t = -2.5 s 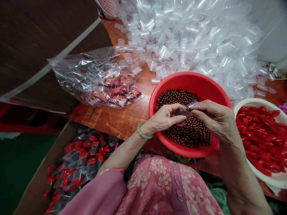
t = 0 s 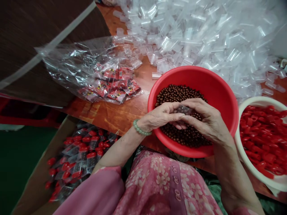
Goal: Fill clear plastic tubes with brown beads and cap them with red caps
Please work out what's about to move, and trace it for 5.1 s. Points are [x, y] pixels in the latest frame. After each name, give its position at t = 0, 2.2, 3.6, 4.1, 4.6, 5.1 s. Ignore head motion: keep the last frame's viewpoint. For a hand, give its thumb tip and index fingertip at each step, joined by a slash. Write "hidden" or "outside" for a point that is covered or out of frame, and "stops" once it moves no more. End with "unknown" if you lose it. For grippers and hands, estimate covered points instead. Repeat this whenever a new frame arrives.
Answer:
clear plastic tube with brown beads: [184, 110] [185, 111] [183, 112] [178, 109] [175, 103] [178, 109]
red plastic cap: hidden [282, 136] [202, 110] [199, 113] [192, 116] [192, 118]
left hand: [190, 117]/[190, 113] [189, 121]/[191, 112] [190, 122]/[188, 117] [194, 120]/[184, 112] [191, 113]/[180, 106] [193, 117]/[185, 113]
right hand: [182, 117]/[179, 106] outside/[281, 123] [188, 118]/[195, 114] [194, 118]/[189, 110] [188, 120]/[189, 109] [183, 122]/[189, 102]

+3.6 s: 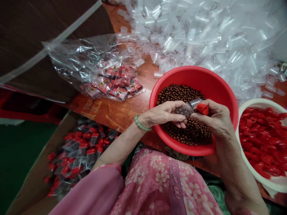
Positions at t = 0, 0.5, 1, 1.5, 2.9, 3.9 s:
clear plastic tube with brown beads: [184, 110] [180, 107] [177, 101] [179, 107] [180, 105] [180, 109]
red plastic cap: [203, 109] [200, 111] [193, 114] [193, 116] [193, 110] [186, 101]
left hand: [191, 119]/[189, 115] [195, 117]/[185, 110] [192, 111]/[181, 105] [194, 115]/[186, 112] [190, 114]/[188, 107] [188, 116]/[185, 114]
right hand: [189, 116]/[196, 112] [195, 116]/[190, 109] [188, 119]/[190, 107] [184, 120]/[190, 100] [190, 114]/[192, 99] [185, 103]/[181, 96]

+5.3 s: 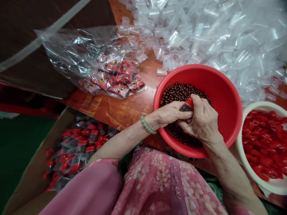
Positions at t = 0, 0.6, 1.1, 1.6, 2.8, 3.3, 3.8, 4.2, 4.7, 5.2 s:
red plastic cap: [190, 102] [188, 101] [198, 116] [199, 118] hidden hidden hidden hidden hidden hidden
clear plastic tube: hidden hidden hidden hidden [197, 107] [205, 117] [199, 119] [199, 118] [197, 118] [196, 119]
left hand: [202, 120]/[193, 117] [197, 112]/[195, 111] [187, 115]/[193, 113] [190, 115]/[194, 113] [159, 115]/[159, 99] [213, 124]/[211, 119] [206, 123]/[203, 118] [204, 126]/[201, 117] [203, 126]/[200, 118] [197, 135]/[204, 121]
right hand: [179, 116]/[189, 93] [177, 121]/[186, 92] [205, 92]/[181, 102] [201, 93]/[181, 100] [195, 111]/[202, 108] [205, 124]/[203, 111] [201, 127]/[206, 118] [198, 127]/[204, 121] [201, 125]/[206, 116] [198, 127]/[203, 115]

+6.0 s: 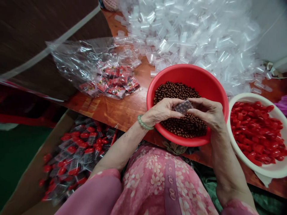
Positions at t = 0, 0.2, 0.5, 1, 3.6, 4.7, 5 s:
clear plastic tube: [184, 107] [183, 107] [183, 107] [183, 109] [178, 99] [173, 98] [173, 101]
left hand: [186, 120]/[191, 108] [185, 118]/[191, 107] [186, 118]/[191, 108] [185, 120]/[189, 110] [184, 110]/[185, 99] [186, 106]/[180, 99] [187, 107]/[183, 102]
right hand: [186, 111]/[187, 101] [186, 111]/[188, 103] [190, 104]/[187, 101] [187, 106]/[189, 105] [233, 144]/[228, 141] [184, 108]/[186, 102] [188, 105]/[186, 105]

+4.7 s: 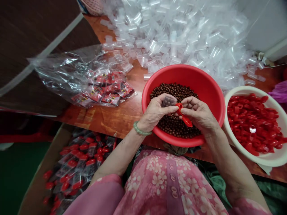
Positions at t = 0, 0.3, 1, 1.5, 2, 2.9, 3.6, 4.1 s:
clear plastic tube: [169, 102] [168, 105] [170, 103] [168, 101] [165, 100] [172, 105] [168, 107] [169, 108]
red plastic cap: [182, 113] [186, 112] [183, 105] [181, 101] [177, 104] [186, 94] [171, 102] [171, 103]
left hand: [182, 109]/[176, 102] [183, 110]/[179, 105] [183, 107]/[178, 104] [181, 107]/[174, 98] [180, 106]/[172, 97] [183, 110]/[179, 107] [178, 113]/[172, 114] [184, 114]/[171, 116]
right hand: [180, 111]/[182, 105] [184, 108]/[183, 107] [185, 106]/[184, 105] [179, 107]/[182, 87] [177, 111]/[174, 95] [185, 100]/[185, 86] [173, 106]/[167, 96] [174, 108]/[168, 99]

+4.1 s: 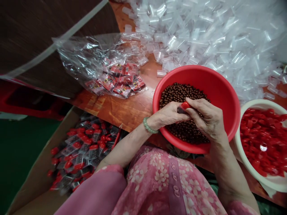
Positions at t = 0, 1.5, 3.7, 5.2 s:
left hand: [197, 119]/[182, 118] [195, 115]/[187, 115] [163, 76]/[160, 77] [165, 101]/[169, 90]
right hand: [187, 111]/[183, 101] [174, 116]/[181, 95] [179, 115]/[180, 115] [198, 115]/[192, 115]

